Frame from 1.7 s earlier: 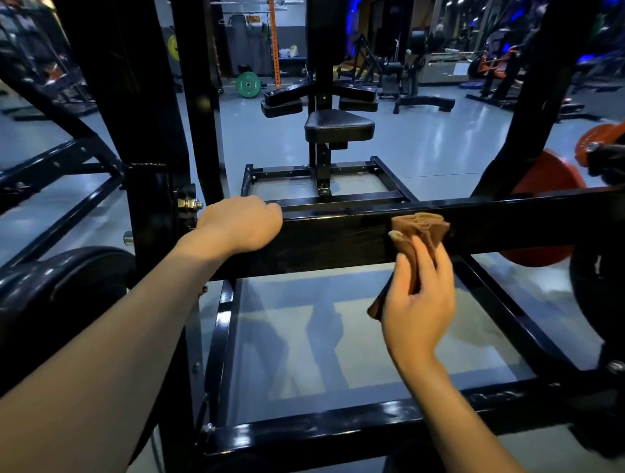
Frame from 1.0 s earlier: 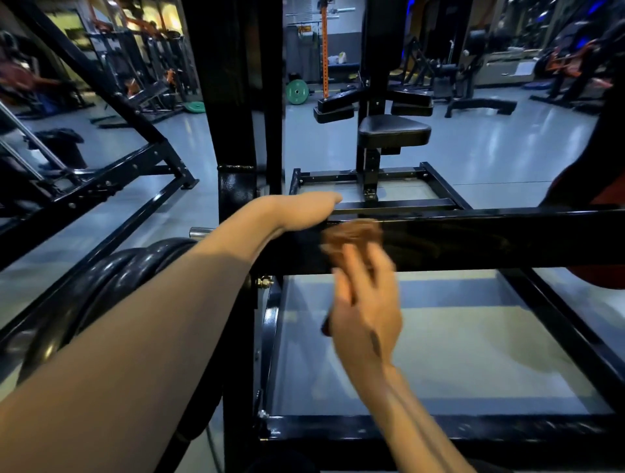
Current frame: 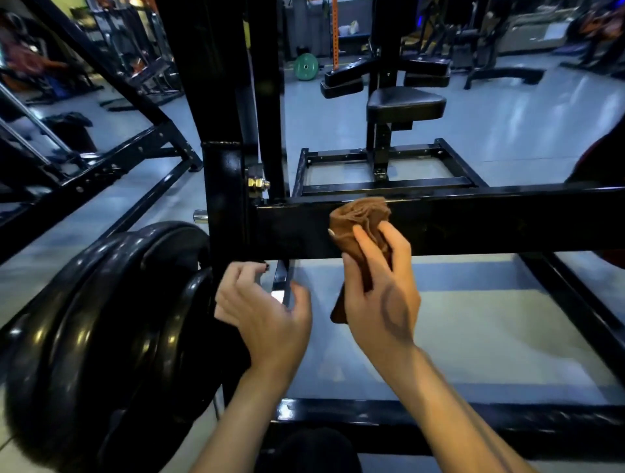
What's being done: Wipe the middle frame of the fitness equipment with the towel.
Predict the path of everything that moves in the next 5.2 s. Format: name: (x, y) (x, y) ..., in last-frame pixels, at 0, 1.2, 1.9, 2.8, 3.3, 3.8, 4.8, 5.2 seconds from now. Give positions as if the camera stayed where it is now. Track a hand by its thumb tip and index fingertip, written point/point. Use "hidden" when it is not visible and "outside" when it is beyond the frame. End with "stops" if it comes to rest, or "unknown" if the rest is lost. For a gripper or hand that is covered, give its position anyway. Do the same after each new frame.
brown towel: (358, 234) (310, 232) (310, 246) (581, 228) (486, 332) (415, 332) (391, 319) (415, 315)
left hand: (294, 284)/(258, 262) (258, 285)/(224, 260) (264, 293)/(211, 254) (314, 269)/(297, 232) (406, 321)/(415, 322) (403, 321)/(405, 324) (337, 270)/(353, 272) (386, 286)/(392, 298)
right hand: (349, 256)/(355, 227) (313, 257)/(309, 227) (324, 270)/(312, 247) (574, 242)/(575, 214) (497, 309)/(467, 315) (445, 314)/(407, 343) (442, 278)/(424, 290) (440, 232)/(431, 256)

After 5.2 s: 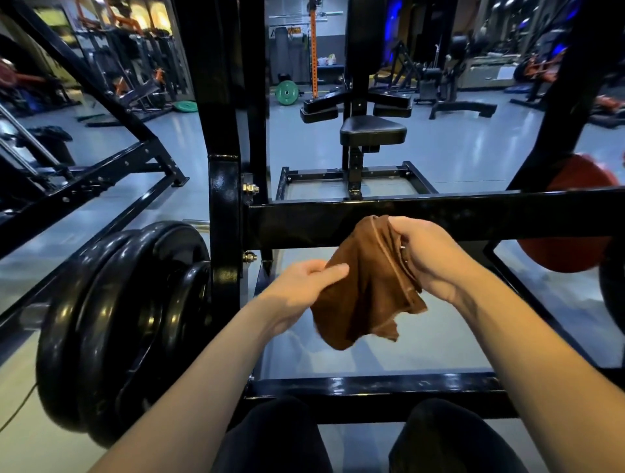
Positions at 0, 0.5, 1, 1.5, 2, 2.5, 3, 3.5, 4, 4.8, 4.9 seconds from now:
brown towel: (367, 283) (359, 299) (347, 295) (341, 291) (340, 282) (335, 265) (336, 281) (310, 264) (267, 213) (313, 215) (309, 214)
left hand: (346, 262)/(352, 274) (347, 247)/(362, 248) (331, 257)/(331, 239) (314, 251)/(311, 230) (319, 282)/(302, 252) (294, 231)/(303, 234) (297, 264)/(301, 242) (293, 273)/(289, 273) (232, 221)/(235, 235) (211, 182)/(233, 196) (212, 182)/(237, 197)
right hand: (383, 222)/(375, 237) (412, 237)/(401, 241) (376, 281)/(359, 291) (384, 273)/(388, 256) (375, 248)/(365, 235) (369, 233)/(369, 234) (359, 255)/(362, 232) (335, 245)/(346, 248) (258, 207)/(273, 193) (296, 249)/(310, 190) (287, 242)/(313, 194)

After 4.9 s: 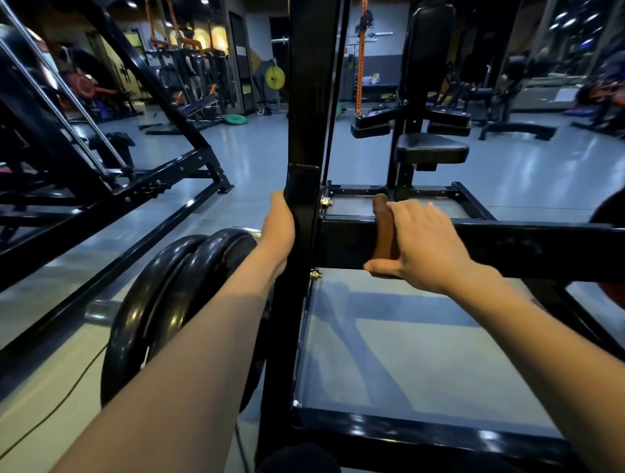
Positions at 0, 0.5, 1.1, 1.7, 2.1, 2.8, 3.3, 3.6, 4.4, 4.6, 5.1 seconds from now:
brown towel: (387, 235) (387, 232) (358, 228) (551, 235) outside outside outside outside outside outside (619, 375)
left hand: (286, 193)/(308, 211) (290, 191)/(310, 207) (327, 202)/(323, 188) (454, 211)/(447, 221) (453, 211)/(450, 230) (591, 214)/(596, 231) (596, 208)/(586, 236) outside outside outside (616, 344)/(619, 358)
right hand: (362, 264)/(389, 212) (390, 220)/(393, 217) (363, 218)/(369, 217) (572, 216)/(561, 234) outside outside outside outside outside outside (624, 364)/(617, 344)

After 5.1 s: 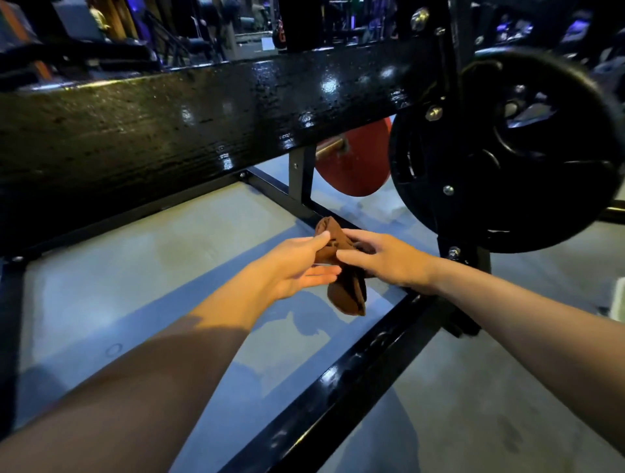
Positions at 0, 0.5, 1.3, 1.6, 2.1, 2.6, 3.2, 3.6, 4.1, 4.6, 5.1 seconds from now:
brown towel: (342, 265) (349, 264) (374, 268) (362, 263) (362, 260) (367, 261) (454, 333) (479, 243) (390, 328) (395, 309) (397, 295)
left hand: (329, 235)/(338, 246) (348, 224)/(348, 236) (356, 228)/(347, 243) (353, 212)/(366, 230) (350, 241)/(361, 235) (352, 229)/(349, 228) (397, 304)/(406, 286) (392, 373)/(368, 350) (375, 391)/(352, 363) stops
right hand: (338, 253)/(326, 235) (352, 242)/(347, 257) (392, 217)/(396, 242) (363, 228)/(359, 225) (366, 250)/(366, 247) (363, 272)/(376, 229) (420, 332)/(416, 333) (478, 247)/(484, 223) (407, 347)/(392, 314) (406, 325)/(396, 301) (414, 306)/(396, 287)

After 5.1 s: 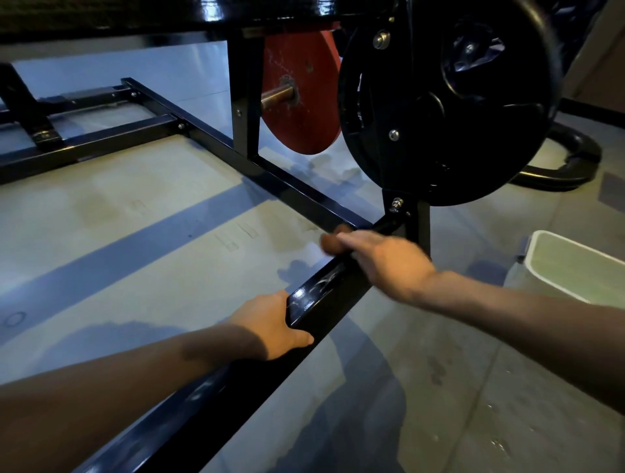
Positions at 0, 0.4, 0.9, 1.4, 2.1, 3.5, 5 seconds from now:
brown towel: (338, 242) (383, 214) (369, 235) (315, 283) (327, 274) (358, 238) (294, 295)
left hand: (312, 335)/(290, 313) (312, 336)/(277, 327) (310, 340)/(280, 322) (307, 340)/(274, 328) (307, 341)/(253, 334) (297, 346)/(254, 339) (297, 346)/(265, 338)
right hand: (355, 252)/(338, 234) (398, 227)/(374, 206) (392, 256)/(362, 230) (341, 313)/(312, 287) (353, 293)/(327, 270) (369, 252)/(354, 234) (312, 335)/(282, 302)

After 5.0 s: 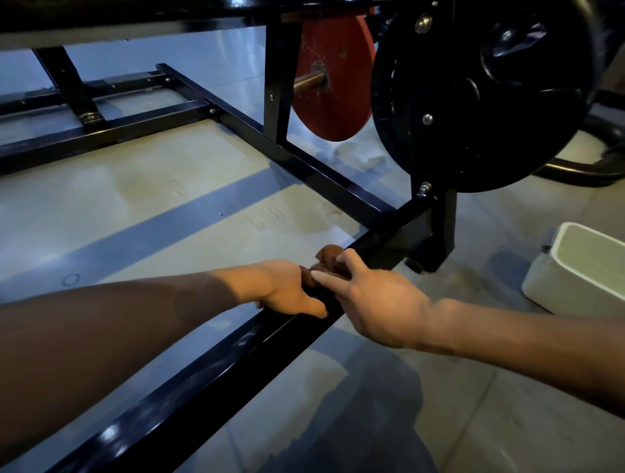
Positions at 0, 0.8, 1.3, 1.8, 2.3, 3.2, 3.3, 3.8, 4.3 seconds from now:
brown towel: (327, 263) (353, 257) (342, 257) (399, 211) (385, 218) (365, 228) (329, 257) (411, 199) (358, 244)
left hand: (328, 310)/(299, 301) (325, 313)/(283, 300) (327, 314)/(284, 301) (326, 315)/(284, 301) (329, 315)/(279, 308) (323, 315)/(284, 307) (322, 316)/(290, 307) (325, 310)/(279, 302) (324, 314)/(283, 308)
right hand: (342, 300)/(316, 269) (385, 282)/(353, 256) (356, 281)/(334, 260) (407, 226)/(389, 208) (410, 235)/(384, 214) (373, 249)/(351, 227) (342, 289)/(319, 259) (430, 218)/(408, 195) (393, 271)/(359, 248)

